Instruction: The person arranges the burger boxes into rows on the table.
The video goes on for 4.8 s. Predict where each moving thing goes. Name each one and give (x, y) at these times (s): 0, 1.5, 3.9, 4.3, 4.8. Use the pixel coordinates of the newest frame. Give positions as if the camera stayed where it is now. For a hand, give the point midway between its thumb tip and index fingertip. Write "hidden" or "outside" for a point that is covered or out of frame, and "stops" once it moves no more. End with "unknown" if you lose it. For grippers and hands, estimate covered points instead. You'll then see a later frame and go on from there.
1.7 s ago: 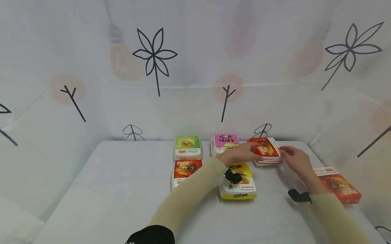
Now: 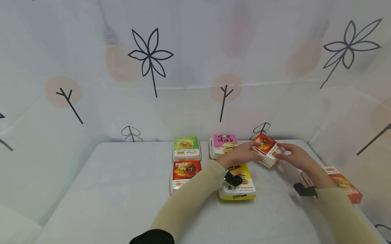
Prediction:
red and white burger box: (337, 185) (337, 185) hidden (311, 187) (297, 187)

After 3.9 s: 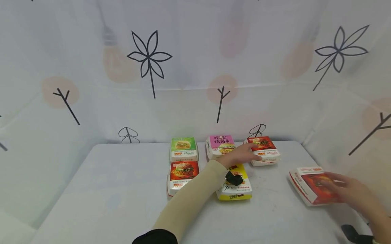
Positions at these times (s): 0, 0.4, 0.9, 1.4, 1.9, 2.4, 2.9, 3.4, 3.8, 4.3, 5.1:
red and white burger box: hidden (306, 186) (292, 186) (281, 185) (276, 184) (275, 184) (277, 184) stops
left hand: (267, 153) (267, 153) (266, 154) (267, 153) (270, 156) (275, 173) (276, 179) (277, 184) stops

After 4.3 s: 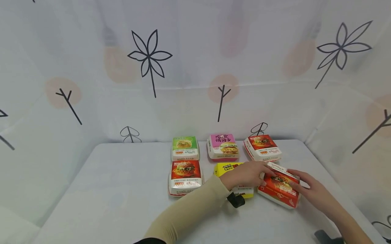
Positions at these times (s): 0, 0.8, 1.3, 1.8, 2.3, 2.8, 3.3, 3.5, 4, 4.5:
left hand: (278, 182) (277, 183) (278, 181) (282, 183) (287, 181) (282, 185) (281, 186) (281, 185) (280, 182) (277, 181)
right hand: (295, 177) (295, 178) (300, 178) (299, 178) (297, 179) (298, 181) (302, 180) (303, 180) (305, 180) (306, 180)

